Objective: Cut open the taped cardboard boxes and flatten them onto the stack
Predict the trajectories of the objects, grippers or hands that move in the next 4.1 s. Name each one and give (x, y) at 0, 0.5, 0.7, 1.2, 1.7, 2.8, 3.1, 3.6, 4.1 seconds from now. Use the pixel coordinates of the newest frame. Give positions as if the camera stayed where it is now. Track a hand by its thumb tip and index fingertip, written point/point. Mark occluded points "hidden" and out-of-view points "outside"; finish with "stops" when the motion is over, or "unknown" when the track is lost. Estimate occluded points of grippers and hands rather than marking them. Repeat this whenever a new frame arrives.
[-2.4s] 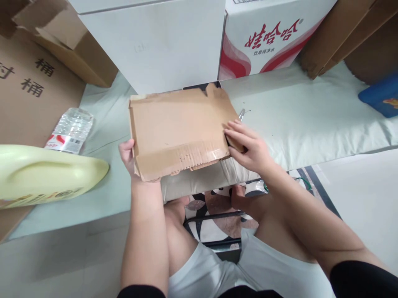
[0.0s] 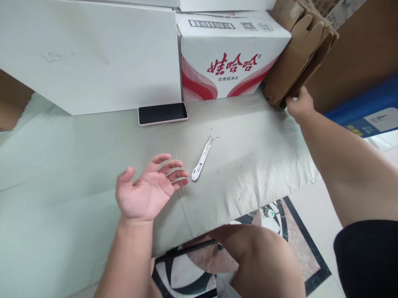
flattened brown cardboard box: (308, 66) (303, 87) (300, 96) stops
small taped cardboard box: (11, 101) (11, 101) (11, 101) (11, 101) hidden (76, 234) (116, 203) (156, 193) (159, 193)
left hand: (131, 164)/(165, 159) (122, 168)/(161, 161) (78, 181)/(136, 166) outside unknown

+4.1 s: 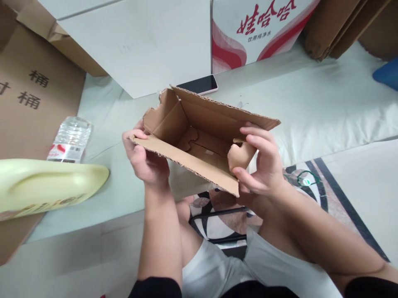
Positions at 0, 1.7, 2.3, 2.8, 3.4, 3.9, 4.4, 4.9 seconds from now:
small taped cardboard box: (200, 139) (203, 141) (173, 99) (205, 120) (191, 133) (196, 130) (211, 123) (209, 121)
white utility knife: (234, 119) (234, 119) (234, 119) (234, 119) (234, 119) (246, 123) (304, 182) (258, 179)
left hand: (142, 145)/(143, 146) (170, 134)/(159, 117) (145, 132)/(163, 135) unknown
right hand: (234, 167)/(241, 141) (256, 161)/(236, 151) (232, 174)/(212, 146) (236, 158)/(226, 146) (226, 140)/(222, 131) (251, 128)/(251, 122) (263, 167)/(256, 151) (246, 184)/(251, 174)

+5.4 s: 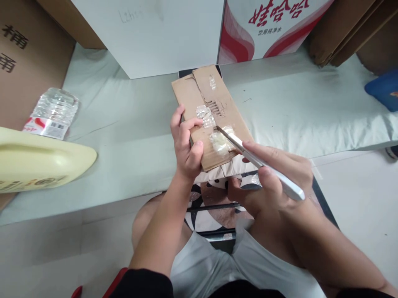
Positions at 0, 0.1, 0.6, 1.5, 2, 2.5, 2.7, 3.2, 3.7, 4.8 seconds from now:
small taped cardboard box: (210, 118) (211, 117) (211, 117) (211, 117) (210, 117) (211, 118) (212, 117) (213, 117) (216, 118) (224, 118)
white utility knife: hidden hidden hidden (272, 168) (269, 169) (283, 167) (282, 170) (287, 167) (283, 170) (306, 182)
left hand: (203, 143)/(202, 126) (202, 143)/(202, 125) (203, 147)/(202, 125) (201, 145)/(202, 126) (200, 145)/(202, 127) (201, 146)/(202, 126) (200, 146)/(203, 126) (202, 145)/(203, 125) (206, 145)/(207, 126) (211, 149)/(213, 125)
right hand: (245, 169)/(240, 148) (241, 169)/(241, 155) (238, 160)/(237, 151) (239, 155)/(231, 150) (237, 156)/(230, 153) (244, 156)/(236, 153) (242, 158)/(235, 155) (240, 151)/(235, 150) (243, 154)/(237, 153) (263, 159)/(252, 159)

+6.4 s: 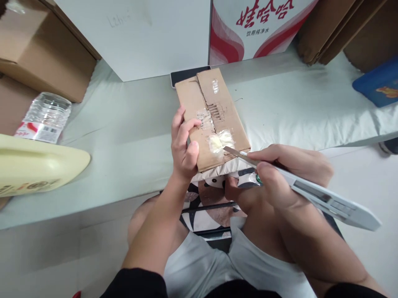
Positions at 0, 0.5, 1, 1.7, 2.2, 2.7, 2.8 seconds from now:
small taped cardboard box: (211, 118) (211, 118) (212, 117) (176, 108) (176, 109) (195, 106) (198, 106)
white utility knife: (302, 188) (275, 174) (277, 172) (237, 133) (229, 122) hidden hidden
left hand: (196, 145)/(201, 126) (196, 145)/(200, 125) (222, 176)/(206, 123) (139, 133)/(137, 110) (140, 135)/(144, 127) (158, 131)/(165, 130) (160, 136)/(173, 126)
right hand: (258, 163)/(245, 167) (243, 159)/(231, 159) (249, 157)/(239, 154) (239, 134)/(233, 123) (209, 143)/(204, 132) (208, 141)/(210, 128) (208, 143)/(210, 132)

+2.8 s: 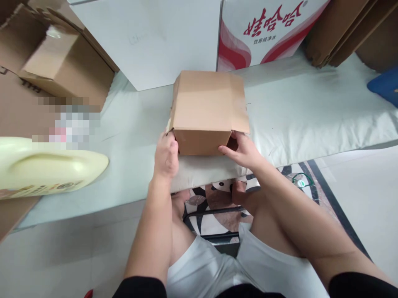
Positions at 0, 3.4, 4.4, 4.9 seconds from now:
small taped cardboard box: (208, 112) (192, 118) outside outside
left hand: (175, 140)/(184, 131) (128, 131)/(146, 118) (144, 127)/(160, 123) (175, 121)/(188, 120)
right hand: (218, 147)/(220, 136) (293, 112)/(261, 126) outside unknown

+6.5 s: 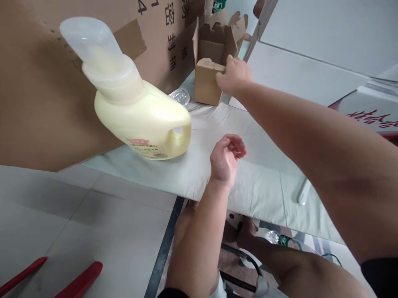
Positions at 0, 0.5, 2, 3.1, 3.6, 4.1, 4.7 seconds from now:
small taped cardboard box: (213, 66) (280, 169) (292, 159) (279, 162) stops
white utility knife: (304, 192) hidden hidden (367, 188) outside outside outside
left hand: (227, 139)/(235, 143) (232, 137)/(238, 130) (279, 170)/(272, 180) (301, 170)/(295, 152) stops
right hand: (217, 75)/(223, 69) (339, 187)/(363, 173) (382, 213)/(360, 182) (366, 189)/(351, 176) outside unknown

